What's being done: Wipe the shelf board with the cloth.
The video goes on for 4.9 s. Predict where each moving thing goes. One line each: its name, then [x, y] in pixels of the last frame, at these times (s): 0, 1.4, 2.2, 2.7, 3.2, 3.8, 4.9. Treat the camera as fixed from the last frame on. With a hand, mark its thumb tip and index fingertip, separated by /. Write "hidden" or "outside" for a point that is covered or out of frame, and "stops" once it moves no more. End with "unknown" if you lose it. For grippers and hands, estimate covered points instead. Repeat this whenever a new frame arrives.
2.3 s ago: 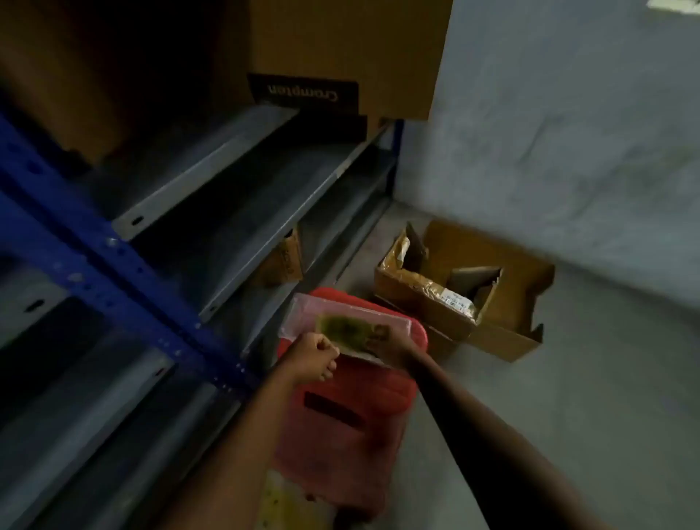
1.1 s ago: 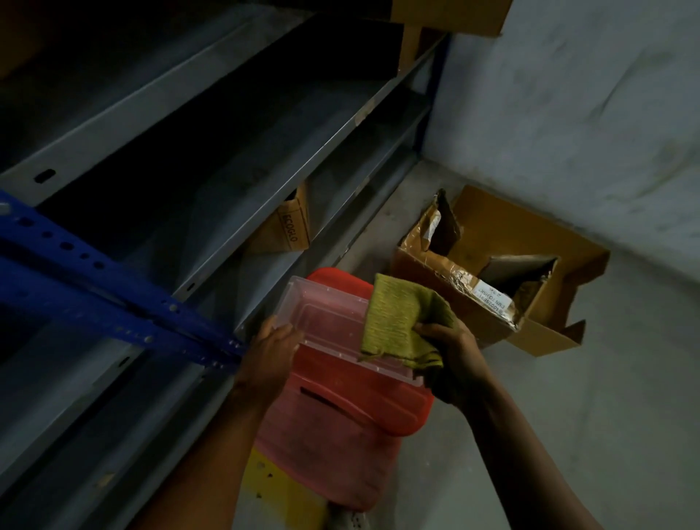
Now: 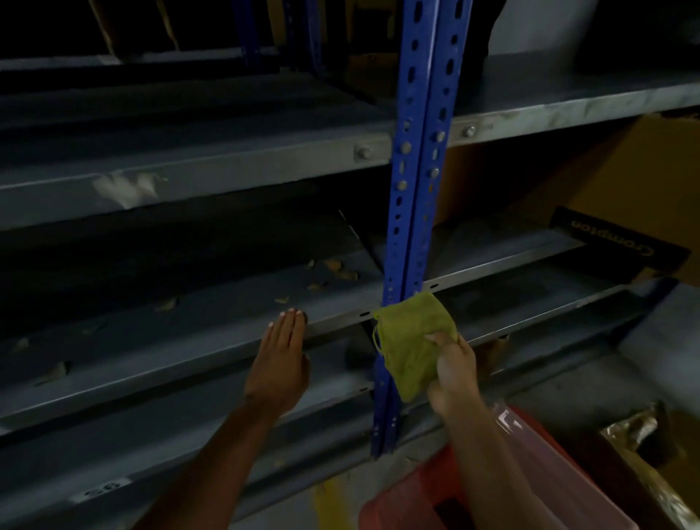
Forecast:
yellow-green cloth: [413, 341] [338, 272] [343, 261] [330, 264] [323, 277] [315, 279] [283, 283]
left hand: [305, 353]/[297, 308] [288, 364]/[296, 307] [287, 359]/[295, 304] [289, 358]/[293, 303] [280, 362]/[287, 307] [257, 397]/[266, 328] [222, 393]/[231, 330]
right hand: [426, 334]/[430, 320] [326, 296]/[331, 279] [344, 280]/[344, 267] [341, 272]/[331, 263] [324, 289]/[315, 275] [321, 293]/[303, 279] [282, 295]/[275, 281]

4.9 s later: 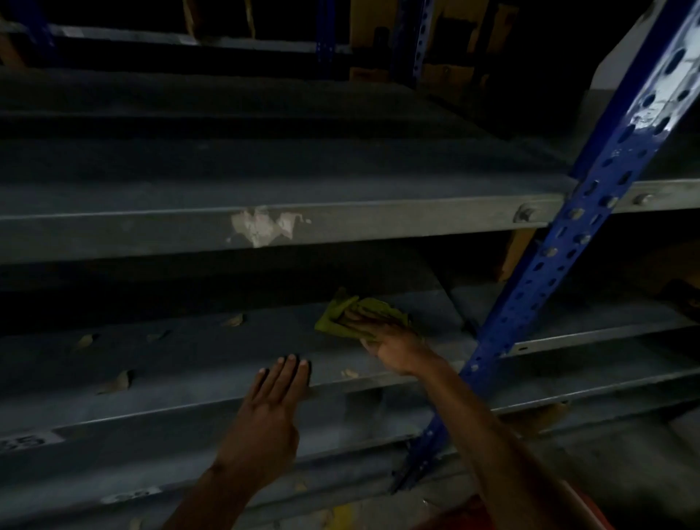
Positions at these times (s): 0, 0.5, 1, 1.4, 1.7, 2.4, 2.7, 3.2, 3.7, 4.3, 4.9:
yellow-green cloth: [360, 318] [355, 331] [338, 315] [325, 306] [257, 327] [260, 333] [268, 334] [264, 341] [247, 331] [229, 344] [191, 345]
left hand: [285, 435]/[302, 364] [271, 439]/[296, 367] [251, 442]/[266, 367] [207, 450]/[227, 380] [195, 435]/[219, 372] [185, 431]/[209, 366] [183, 432]/[207, 368] [181, 485]/[219, 416] [144, 472]/[163, 409] [69, 494]/[100, 422] [85, 477]/[100, 406]
right hand: [360, 332]/[349, 312] [359, 349]/[345, 329] [325, 329]/[320, 306] [312, 310]/[310, 288] [249, 342]/[241, 322] [236, 353]/[243, 316] [258, 345]/[252, 312] [251, 355]/[241, 322] [223, 341]/[227, 314] [202, 359]/[213, 320] [175, 363]/[160, 331]

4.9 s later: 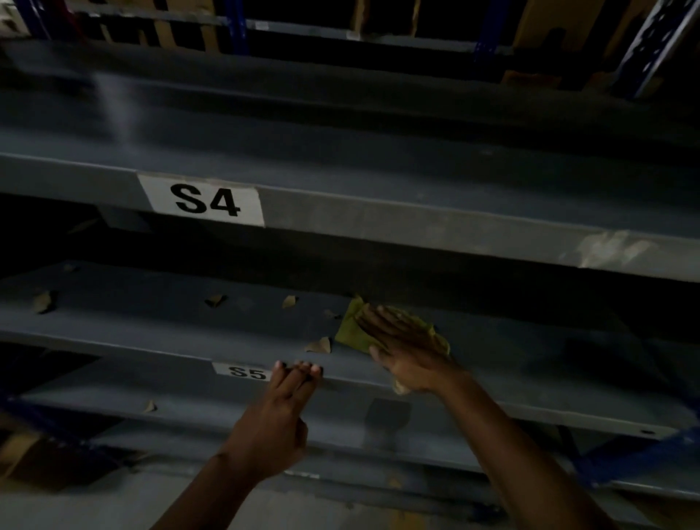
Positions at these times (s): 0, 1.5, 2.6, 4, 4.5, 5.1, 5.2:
yellow-green cloth: [387, 330] [338, 340] [303, 325] [252, 302] [234, 315] [233, 334] [235, 320]
left hand: [300, 420]/[317, 363] [235, 389]/[256, 351] [212, 371]/[227, 361] [169, 362]/[189, 350] [166, 360]/[182, 355] [126, 359]/[144, 354] [122, 358]/[141, 352]
right hand: [371, 342]/[363, 310] [322, 353]/[314, 320] [294, 320]/[308, 309] [228, 308]/[238, 277] [215, 327]/[213, 296] [217, 339]/[222, 313] [215, 327]/[225, 297]

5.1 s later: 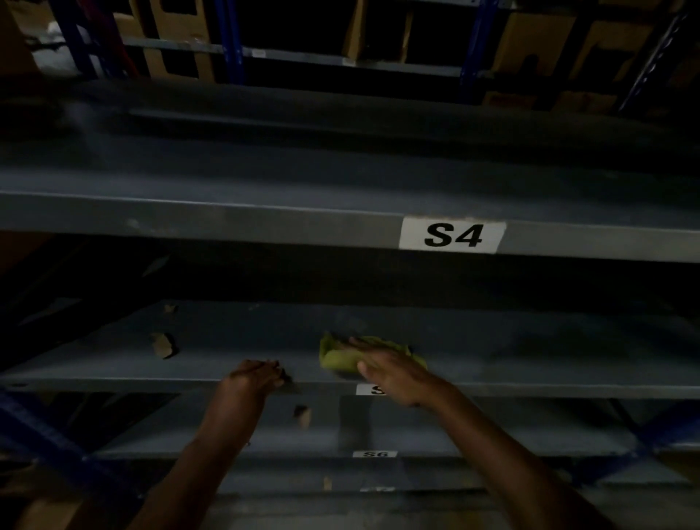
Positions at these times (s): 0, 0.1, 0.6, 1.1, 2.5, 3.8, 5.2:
yellow-green cloth: [366, 355] [362, 343] [327, 350] [287, 345] [217, 331] [201, 352] [337, 356]
left hand: [268, 393]/[285, 386] [268, 393]/[282, 384] [238, 408]/[249, 387] [208, 411]/[228, 384] [115, 393]/[131, 384] [132, 412]/[140, 396] [130, 409]/[133, 398]
right hand: [356, 362]/[346, 337] [347, 351]/[343, 321] [305, 370]/[300, 328] [266, 359]/[265, 322] [194, 348]/[190, 316] [190, 362]/[172, 346] [317, 368]/[318, 339]

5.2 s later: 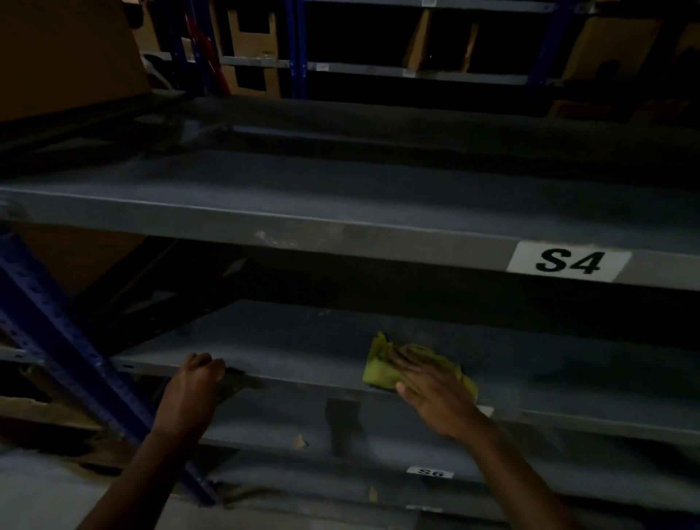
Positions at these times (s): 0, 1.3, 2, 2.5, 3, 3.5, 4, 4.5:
yellow-green cloth: [413, 369] [376, 371] [296, 326] [282, 349] [279, 358] [239, 344] [238, 344] [302, 346]
left hand: [218, 399]/[222, 389] [222, 405]/[221, 396] [218, 409]/[225, 394] [239, 364]/[246, 361] [259, 367]/[267, 357] [263, 329]/[241, 314] [257, 337]/[246, 319] [324, 340]/[314, 321]
right hand: [396, 379]/[392, 350] [352, 390]/[345, 354] [268, 338]/[276, 308] [248, 360]/[248, 331] [292, 399]/[294, 338] [335, 395]/[337, 350] [336, 389]/[337, 344] [334, 390]/[338, 344]

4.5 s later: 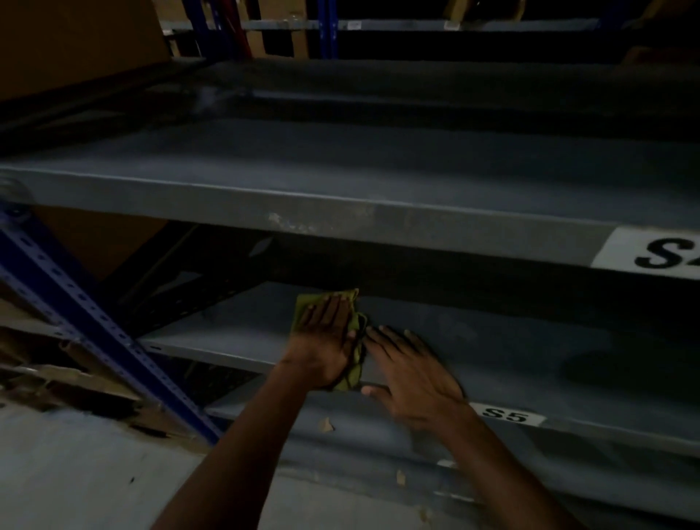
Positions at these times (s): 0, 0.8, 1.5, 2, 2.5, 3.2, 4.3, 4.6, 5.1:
yellow-green cloth: [328, 335] [337, 346] [373, 340] [365, 351] [375, 367] [428, 355] [452, 363] [479, 364] [446, 366]
left hand: [352, 330]/[341, 308] [362, 343]/[349, 314] [398, 342]/[386, 325] [395, 342]/[379, 310] [403, 358]/[389, 325] [460, 343]/[441, 311] [487, 355]/[463, 326] [517, 357]/[489, 330] [478, 361]/[456, 336]
right hand: [362, 386]/[367, 335] [402, 391]/[414, 356] [402, 390]/[412, 351] [416, 390]/[433, 351] [459, 406]/[466, 364] [490, 407]/[490, 364] [527, 409]/[531, 366] [528, 413]/[532, 369] [524, 419]/[527, 379]

